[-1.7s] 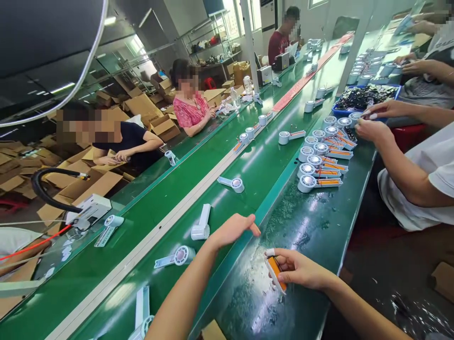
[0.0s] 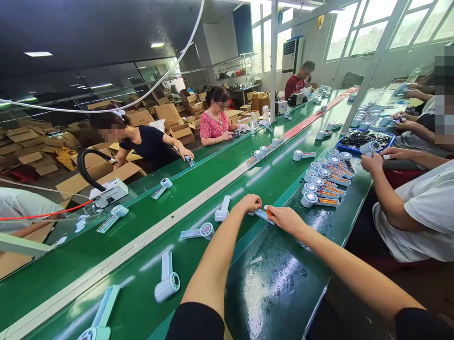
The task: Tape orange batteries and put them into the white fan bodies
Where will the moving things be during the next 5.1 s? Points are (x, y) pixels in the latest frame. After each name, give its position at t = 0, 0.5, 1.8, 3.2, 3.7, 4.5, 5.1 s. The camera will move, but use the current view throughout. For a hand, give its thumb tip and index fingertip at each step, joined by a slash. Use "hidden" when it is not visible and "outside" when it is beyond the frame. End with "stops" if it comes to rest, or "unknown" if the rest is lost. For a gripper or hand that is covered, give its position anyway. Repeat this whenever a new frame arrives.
white tape roll: outside outside outside outside outside outside (205, 325)
orange battery: (270, 215) hidden (280, 188) stops
orange battery: hidden hidden outside outside (263, 264) (314, 231) (303, 229)
white fan body: (261, 213) (260, 206) (275, 183) stops
left hand: (263, 208)/(260, 205) (258, 221)/(258, 210) outside outside outside outside (243, 224)/(239, 214)
right hand: (269, 217)/(266, 212) (263, 220)/(267, 216) outside outside (255, 282)/(258, 261) (305, 238)/(316, 225) (300, 231)/(306, 221)

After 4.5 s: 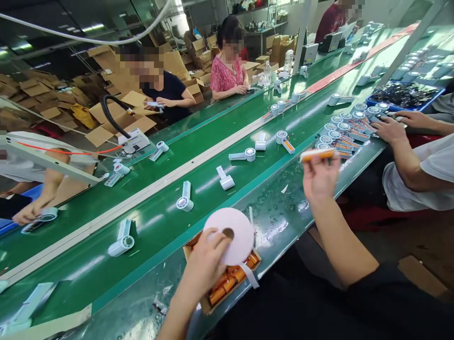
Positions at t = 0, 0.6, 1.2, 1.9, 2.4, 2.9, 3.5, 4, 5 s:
white tape roll: (228, 235) (226, 202) (226, 202) (226, 202) (226, 202) (226, 202) (226, 202) (213, 222) (177, 294)
orange battery: (318, 156) (305, 170) (303, 170) (268, 165) (264, 161) hidden hidden hidden hidden
white fan body: (260, 143) (260, 143) (269, 150) (263, 169) (261, 163) (265, 159) (292, 140) (292, 140) hidden
white fan body: (244, 155) (244, 155) (244, 155) (244, 155) (244, 155) (244, 155) (256, 143) (278, 195) (282, 197)
white fan body: (225, 178) (225, 178) (225, 178) (225, 178) (225, 178) (225, 178) (258, 182) (265, 199) (265, 199)
left hand: (221, 255)/(234, 240) (253, 161)/(249, 155) (260, 152)/(264, 150) (263, 167)/(264, 164) (269, 157)/(267, 155) (266, 157)/(263, 152) (265, 189)/(259, 179) (241, 243)/(239, 213) (202, 309)/(185, 292)
right hand: (309, 160)/(321, 154) (303, 170)/(309, 165) (300, 168)/(305, 164) (267, 170)/(264, 165) (267, 169)/(265, 161) (272, 165)/(273, 164) (263, 148)/(262, 138) (282, 202)/(285, 189) (246, 255)/(244, 256)

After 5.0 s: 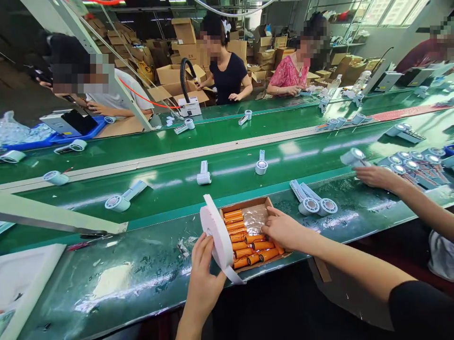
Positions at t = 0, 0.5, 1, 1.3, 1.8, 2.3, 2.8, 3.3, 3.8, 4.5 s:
white tape roll: (216, 234) (238, 231) (246, 229) (250, 232) (256, 202) (256, 204) stops
orange battery: (257, 238) (279, 230) (270, 227) (278, 216) (345, 227) (353, 232) (282, 183) (265, 177) hidden hidden
white fan body: (305, 200) (305, 200) (305, 200) (305, 200) (305, 200) (296, 188) (260, 174) (260, 175) (260, 172) (262, 169)
left hand: (226, 259)/(218, 238) (226, 248)/(243, 232) (237, 246)/(253, 229) (257, 254)/(266, 234) (271, 219)/(276, 197) (304, 197)/(293, 189) (261, 179)/(260, 175) (266, 171)/(263, 168) (272, 165)/(268, 162) (252, 226)/(255, 207)
right hand: (271, 235)/(268, 235) (290, 217)/(287, 197) (283, 222)/(276, 203) (303, 199)/(307, 187) (370, 216)/(374, 209) (392, 222)/(395, 214) (298, 179)/(299, 169) (274, 176)/(269, 171) (269, 178)/(268, 174) (276, 174)/(276, 173)

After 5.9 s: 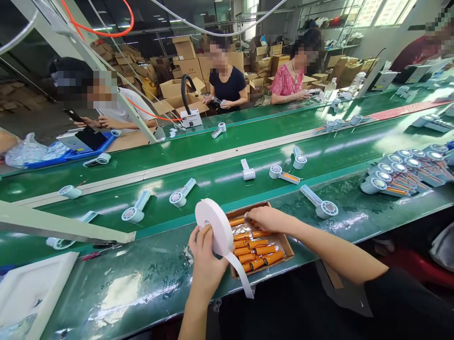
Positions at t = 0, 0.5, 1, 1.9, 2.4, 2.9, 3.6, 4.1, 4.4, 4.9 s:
white tape roll: (214, 227) (234, 224) (245, 209) (261, 202) (256, 204) stops
orange battery: (238, 222) (271, 206) (279, 194) (386, 206) (401, 215) (384, 202) (253, 170) (253, 176) (254, 171) (256, 161)
white fan body: (321, 205) (321, 205) (321, 205) (321, 205) (309, 186) (282, 182) (249, 178) (248, 175) (247, 170) (251, 167)
white fan body: (248, 171) (248, 171) (248, 171) (248, 171) (248, 171) (248, 171) (248, 171) (248, 171) (248, 171) (299, 151)
left hand: (225, 246)/(215, 229) (224, 243)/(241, 226) (236, 227)/(253, 213) (268, 221)/(266, 201) (344, 208)/(327, 201) unknown
right hand: (256, 222)/(249, 221) (266, 209)/(257, 195) (272, 200)/(266, 189) (387, 205)/(394, 200) (408, 215)/(416, 208) (386, 201)/(393, 194) (251, 175)/(248, 171) (250, 182)/(249, 180) (253, 170)/(254, 168) (282, 165)/(288, 156)

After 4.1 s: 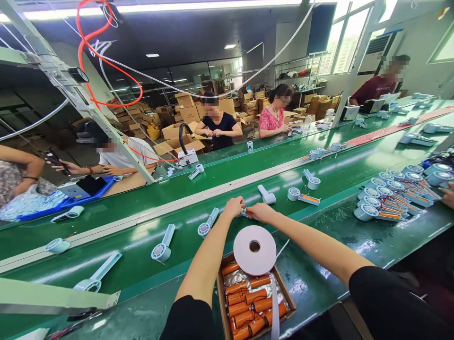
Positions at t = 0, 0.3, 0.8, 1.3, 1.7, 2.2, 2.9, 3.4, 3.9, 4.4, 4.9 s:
white tape roll: (255, 248) (255, 248) (255, 248) (255, 248) (252, 247) (233, 258) (207, 286) (228, 286) (238, 291) (270, 268) (257, 252)
orange battery: (249, 213) (250, 207) (251, 198) (252, 194) (268, 194) stops
orange battery: hidden hidden hidden hidden hidden hidden (252, 287) (258, 267) (276, 261) (305, 235) (324, 229)
white fan body: (245, 212) (243, 206) (246, 204) (247, 200) (263, 201) stops
white fan body: (311, 179) (311, 179) (311, 179) (315, 170) (320, 167) (318, 231) stops
white fan body: (267, 195) (267, 195) (282, 189) (306, 171) (312, 170) (306, 241) stops
white fan body: (207, 224) (207, 224) (207, 224) (207, 224) (207, 224) (207, 224) (207, 224) (207, 224) (207, 224) (207, 224) (245, 203)
left hand: (245, 207)/(242, 204) (242, 204)/(238, 202) (246, 211)/(242, 201) (242, 215)/(245, 202) (250, 268)/(253, 240) (243, 285)/(236, 261) (222, 313)/(207, 291) (228, 312)/(233, 294) (253, 317)/(244, 294) (282, 300)/(277, 273) (259, 218)/(251, 212)
right hand: (248, 218)/(247, 216) (249, 205)/(251, 202) (277, 198)/(282, 188) (302, 181)/(309, 174) (308, 187)/(315, 181) (297, 268)/(290, 241) (265, 280)/(260, 278) (254, 279)/(251, 258) (267, 268)/(274, 251) (311, 228)/(317, 220) (321, 235)/(326, 223)

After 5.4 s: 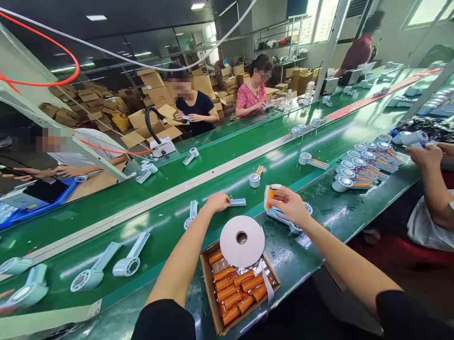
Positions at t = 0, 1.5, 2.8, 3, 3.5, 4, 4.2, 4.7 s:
white tape roll: (242, 240) (231, 238) (209, 271) (222, 266) (228, 258) (238, 245) (240, 237) (237, 235)
orange battery: (270, 197) (265, 183) stops
orange battery: hidden hidden (242, 235) (245, 248) (260, 231) (336, 186) (345, 216) (348, 216)
white fan body: (287, 221) (287, 221) (287, 221) (287, 221) (287, 221) (287, 221) (287, 221) (288, 211)
white fan body: (233, 202) (257, 185) stops
left hand: (231, 205)/(229, 202) (237, 264)/(232, 243) (210, 296)/(212, 278) (214, 294)/(224, 273) (237, 284)/(236, 260) (251, 277)/(243, 249) (262, 259)/(252, 235) (316, 224)/(298, 221)
right hand: (267, 201)/(266, 189) (262, 260)/(261, 259) (243, 251)/(241, 232) (245, 262)/(241, 243) (258, 239)/(259, 221) (333, 190)/(340, 181) (340, 217)/(345, 208) (345, 219)/(351, 207)

